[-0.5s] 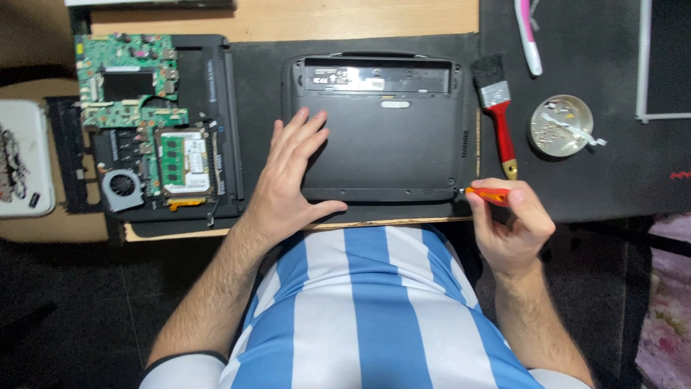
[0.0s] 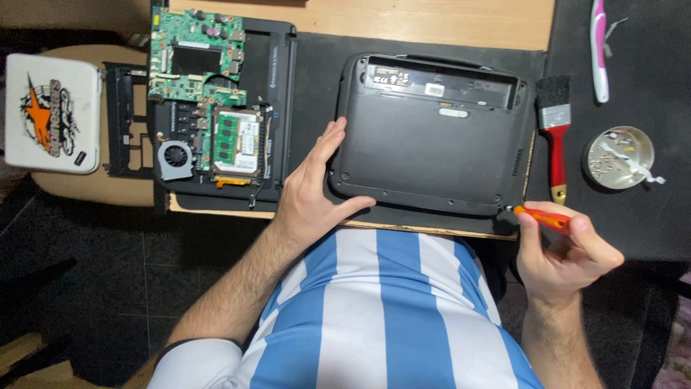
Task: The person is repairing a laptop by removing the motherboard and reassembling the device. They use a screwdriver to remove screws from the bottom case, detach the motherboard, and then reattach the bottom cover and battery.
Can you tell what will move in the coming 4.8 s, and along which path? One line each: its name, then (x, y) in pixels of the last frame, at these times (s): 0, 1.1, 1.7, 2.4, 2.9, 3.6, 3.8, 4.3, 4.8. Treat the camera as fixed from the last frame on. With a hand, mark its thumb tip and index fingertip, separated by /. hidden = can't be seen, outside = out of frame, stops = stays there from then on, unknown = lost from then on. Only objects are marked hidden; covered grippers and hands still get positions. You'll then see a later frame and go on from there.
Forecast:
red and orange screwdriver: (543, 218) (540, 221) (542, 217) (540, 217) (542, 218) (542, 220) (545, 214) (560, 216) (652, 216)
left hand: (375, 201)/(340, 133) (382, 193)/(368, 147) (382, 186)/(367, 147) stops
right hand: (526, 213)/(578, 229) (519, 217)/(569, 213) (568, 225)/(562, 218) (577, 222)/(545, 214) (562, 227)/(563, 203) (551, 231)/(556, 210) (578, 223)/(552, 186) (556, 213)/(565, 193) (633, 196)/(661, 209)

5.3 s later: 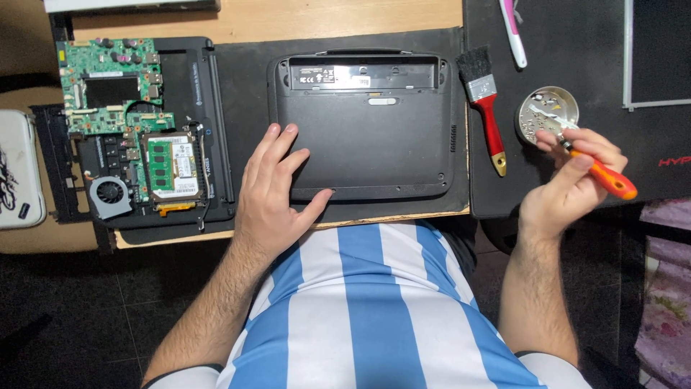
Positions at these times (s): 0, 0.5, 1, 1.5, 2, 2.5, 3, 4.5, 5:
red and orange screwdriver: (599, 171) (442, 197) (436, 198) (435, 201) (423, 194) (429, 193) (426, 188) (423, 187) (425, 197)
right hand: (591, 156)/(580, 148) (416, 194)/(438, 178) (414, 194)/(427, 181) (414, 198)/(423, 186) (412, 197)/(417, 179) (423, 203)/(447, 187) (442, 187)/(421, 170) (442, 189)/(419, 160) (413, 207)/(427, 183)

